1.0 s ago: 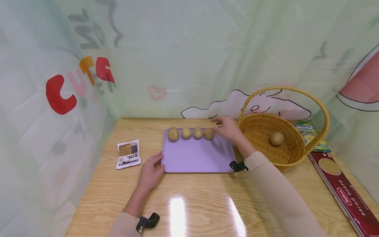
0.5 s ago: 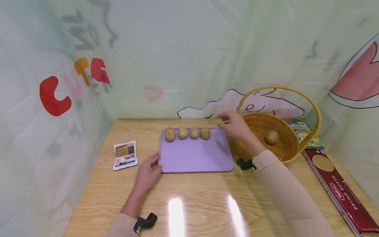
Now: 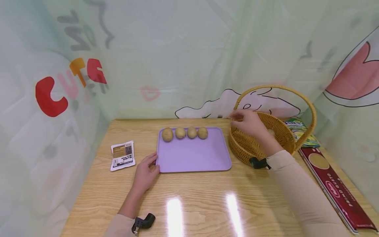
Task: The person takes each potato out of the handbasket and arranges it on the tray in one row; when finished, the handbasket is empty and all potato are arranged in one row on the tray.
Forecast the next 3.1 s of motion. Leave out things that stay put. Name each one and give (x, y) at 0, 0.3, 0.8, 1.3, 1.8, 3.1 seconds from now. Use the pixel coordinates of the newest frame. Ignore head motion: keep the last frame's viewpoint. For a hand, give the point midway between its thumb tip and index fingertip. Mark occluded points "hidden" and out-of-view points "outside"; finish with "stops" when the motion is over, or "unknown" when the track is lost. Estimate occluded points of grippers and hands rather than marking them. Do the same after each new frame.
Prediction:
brown potato: (271, 133) (271, 133) (271, 133) (271, 133) (265, 135) (242, 124)
right hand: (239, 119) (250, 118) (262, 121) (273, 127) (269, 132) (247, 123)

